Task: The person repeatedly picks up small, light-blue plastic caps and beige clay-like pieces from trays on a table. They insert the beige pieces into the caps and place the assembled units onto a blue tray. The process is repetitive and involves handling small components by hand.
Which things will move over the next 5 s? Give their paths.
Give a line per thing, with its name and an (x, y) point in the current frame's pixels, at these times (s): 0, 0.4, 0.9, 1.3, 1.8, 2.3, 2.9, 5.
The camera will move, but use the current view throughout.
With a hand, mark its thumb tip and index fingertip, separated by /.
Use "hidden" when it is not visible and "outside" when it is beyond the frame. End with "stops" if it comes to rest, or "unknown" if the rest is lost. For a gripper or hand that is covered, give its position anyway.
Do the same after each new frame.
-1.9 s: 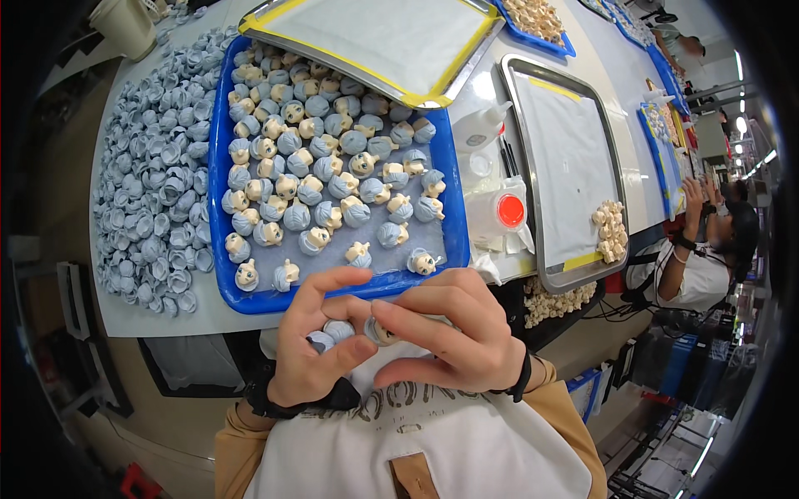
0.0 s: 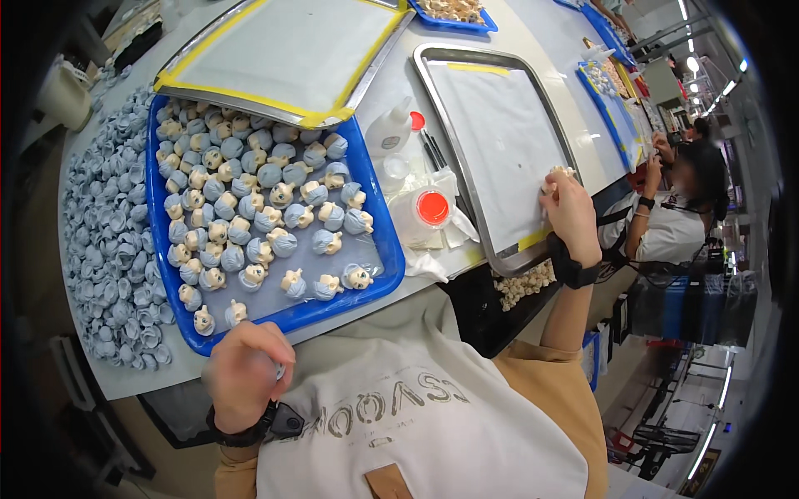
beige doll head: (551, 187) (453, 342) (335, 364) (454, 211) (450, 215) (349, 360) (336, 357) (315, 266)
light-blue cap: hidden (331, 382) (319, 372) (311, 361) (303, 349) (307, 346) (312, 347) (307, 264)
light-blue cap: hidden (310, 378) (303, 371) (281, 363) (274, 354) stops
left hand: (260, 367)/(281, 353) (331, 398)/(344, 366) (320, 385)/(336, 354) (309, 382)/(309, 337) (304, 372)/(289, 319) (300, 355)/(309, 319) (284, 354)/(308, 323) (257, 365)/(276, 311)
right hand: (544, 200)/(548, 181) (451, 331)/(465, 302) (350, 371)/(343, 355) (460, 220)/(460, 194) (457, 223)/(461, 205) (371, 364)/(351, 340) (353, 369)/(335, 340) (510, 242)/(517, 213)

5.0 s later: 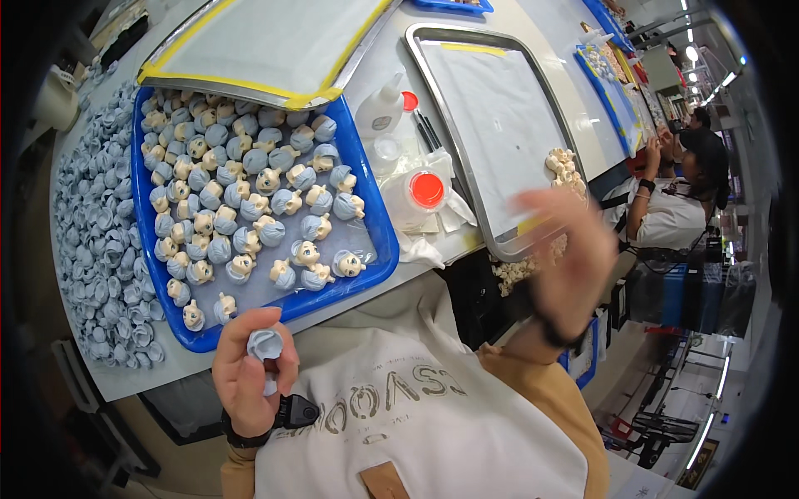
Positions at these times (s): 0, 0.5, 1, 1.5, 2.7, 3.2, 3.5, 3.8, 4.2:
beige doll head: hidden (562, 168) (361, 373) (380, 346) (447, 192) (445, 226) (347, 355) (328, 355) (338, 315)
light-blue cap: (265, 344) (291, 355) (352, 381) (347, 370) (319, 347) (315, 341) (320, 347) (321, 355) (333, 321)
light-blue cap: (268, 385) (289, 388) (307, 390) (302, 384) (281, 374) (275, 370) (276, 371) (278, 371) (254, 371)
left hand: (247, 362)/(267, 302) (285, 380)/(301, 318) (361, 400)/(372, 362) (353, 388)/(363, 345) (327, 367)/(322, 321) (328, 366)/(301, 314) (335, 371)/(304, 325) (335, 374)/(306, 321) (284, 349)/(258, 313)
right hand: (513, 226)/(520, 195) (560, 166)/(558, 160) (373, 386)/(353, 366) (403, 337)/(379, 318) (450, 199)/(450, 177) (448, 245)/(454, 222) (370, 355)/(347, 341) (351, 370)/(323, 336) (349, 322)/(334, 284)

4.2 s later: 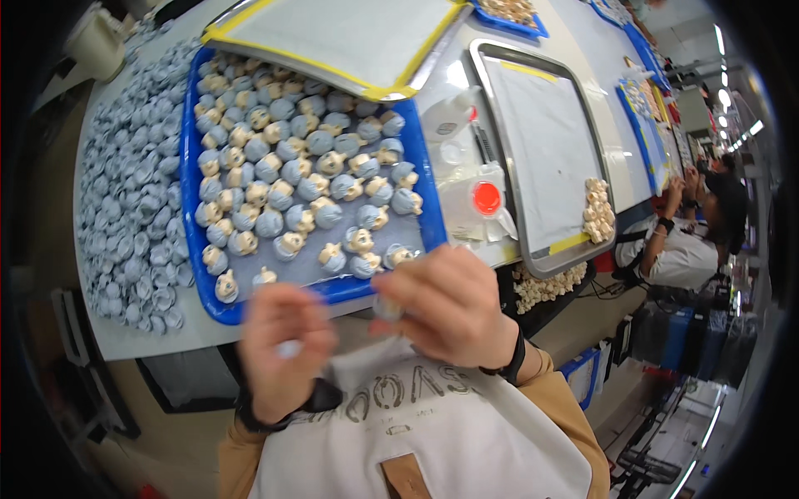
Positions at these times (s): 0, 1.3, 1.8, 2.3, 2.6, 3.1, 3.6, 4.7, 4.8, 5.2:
beige doll head: (390, 303) (410, 236) stops
light-blue cap: (385, 308) (402, 235) stops
beige doll head: hidden (461, 342) (372, 345) (515, 199) (500, 199) (507, 209) (377, 325) (406, 258) (400, 257) (426, 244)
light-blue cap: (288, 349) (358, 354) (350, 349) (351, 322) (355, 331) (342, 314) (361, 321) (422, 246) (421, 245) (416, 242)
left hand: (326, 330)/(301, 292) (355, 362)/(387, 324) (353, 366)/(372, 328) (349, 343)/(351, 289) (347, 350)/(358, 304) (336, 340)/(334, 285) (348, 338)/(348, 287) (132, 337)/(73, 330) (148, 327)/(85, 318) (98, 302)/(83, 284)
right hand: (393, 312)/(391, 272) (476, 345)/(456, 329) (378, 363)/(362, 346) (522, 216)/(523, 178) (508, 214)/(503, 186) (511, 224)/(519, 200) (398, 336)/(383, 318) (416, 246)/(413, 202) (413, 245)/(410, 194) (425, 273)/(419, 229)

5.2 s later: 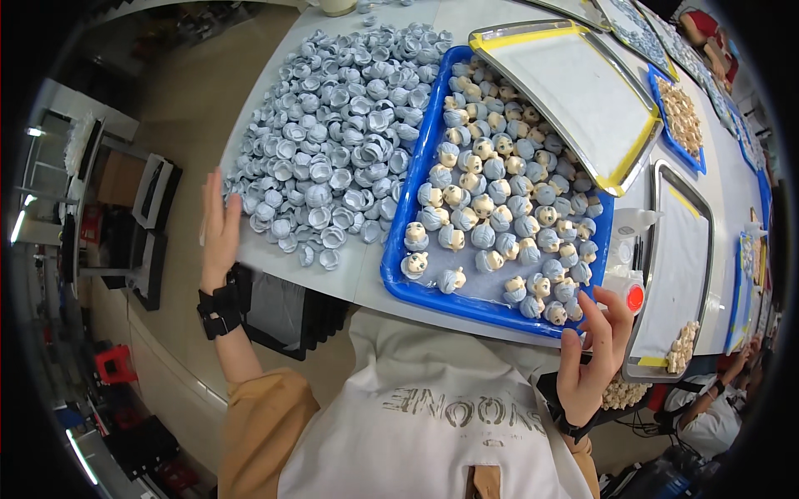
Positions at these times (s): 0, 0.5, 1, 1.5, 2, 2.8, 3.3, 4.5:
beige doll head: hidden hidden hidden (674, 342) (618, 393) (542, 333) (562, 349) (641, 311)
light-blue cap: hidden hidden hidden hidden (354, 343) (504, 343) (500, 334) (498, 332)
light-blue cap: hidden hidden hidden hidden hidden (482, 341) hidden (467, 327)
left hand: (232, 197)/(222, 172) (230, 208)/(228, 203) (215, 196)/(213, 192) (215, 193)/(215, 197) (344, 300)/(359, 332) (506, 351)/(518, 333) (488, 329)/(502, 320) (489, 352)/(495, 314)
right hand: (565, 333)/(583, 298) (551, 336)/(560, 308) (679, 329)/(692, 318) (668, 345)/(678, 344) (589, 398)/(613, 373) (533, 352)/(536, 325) (544, 363)/(557, 342) (632, 323)/(648, 311)

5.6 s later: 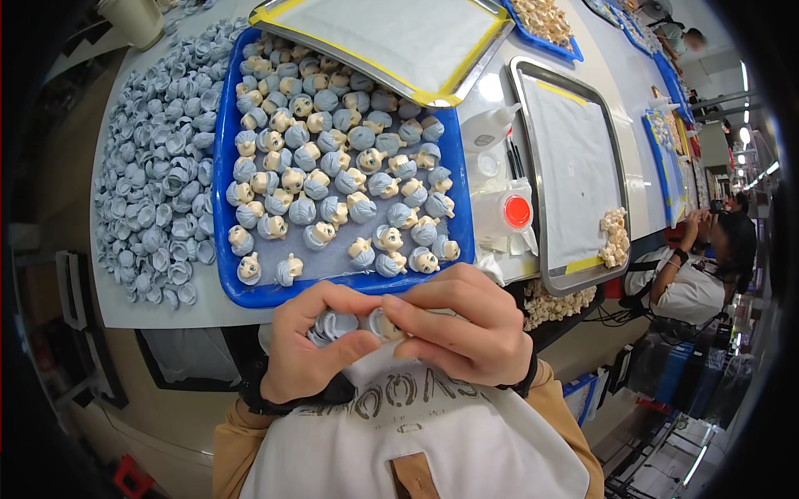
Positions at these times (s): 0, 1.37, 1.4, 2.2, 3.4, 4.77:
beige doll head: (388, 324) (316, 274) stops
light-blue cap: (376, 324) (321, 264) stops
beige doll head: hidden (607, 228) (606, 228) (528, 217) (402, 330) hidden
light-blue cap: (340, 324) (343, 314) (345, 315) (362, 332) (384, 328) hidden
light-blue cap: (325, 329) (331, 330) (333, 332) (330, 331) (341, 329) (237, 325)
light-blue cap: (316, 337) (322, 349) (325, 350) (317, 341) (328, 343) (251, 347)
left hand: (377, 341)/(372, 299) (314, 305)/(358, 294) (315, 302)/(359, 291) (367, 356)/(368, 311) (385, 355)/(384, 307) (218, 324)/(246, 306)
right hand: (400, 357)/(393, 307) (607, 228)/(608, 219) (606, 230)/(607, 220) (529, 223)/(534, 205) (416, 343)/(409, 314) (338, 305)/(336, 247)

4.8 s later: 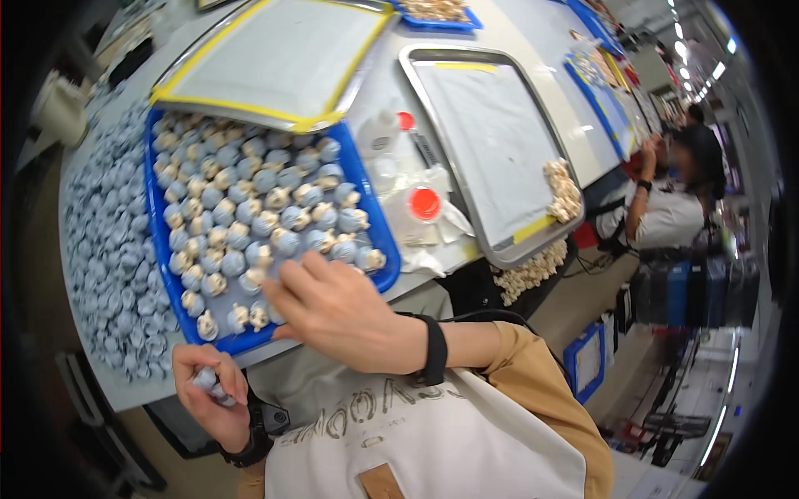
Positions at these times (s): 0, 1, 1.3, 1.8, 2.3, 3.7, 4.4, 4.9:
beige doll head: hidden (545, 188) (350, 361) (448, 219) (440, 206) hidden (214, 307) (217, 311)
light-blue cap: (206, 379) (301, 362) (344, 374) (335, 368) (320, 343) (312, 348) (209, 312) (208, 311)
light-blue cap: (222, 395) (274, 382) (306, 385) (295, 380) (285, 374) (276, 366) (187, 353) (265, 366)
left hand: (187, 381)/(211, 361) (325, 380)/(310, 340) (357, 397)/(348, 354) (348, 389)/(333, 346) (327, 369)/(316, 324) (310, 360)/(313, 334) (203, 316)/(187, 290) (248, 361)/(288, 349)
right hand: (292, 339)/(269, 289) (538, 195)/(544, 188) (364, 372)/(335, 346) (447, 235)/(447, 210) (446, 214)/(444, 193) (332, 363)/(314, 331) (576, 211)/(584, 198) (542, 220)/(543, 196)

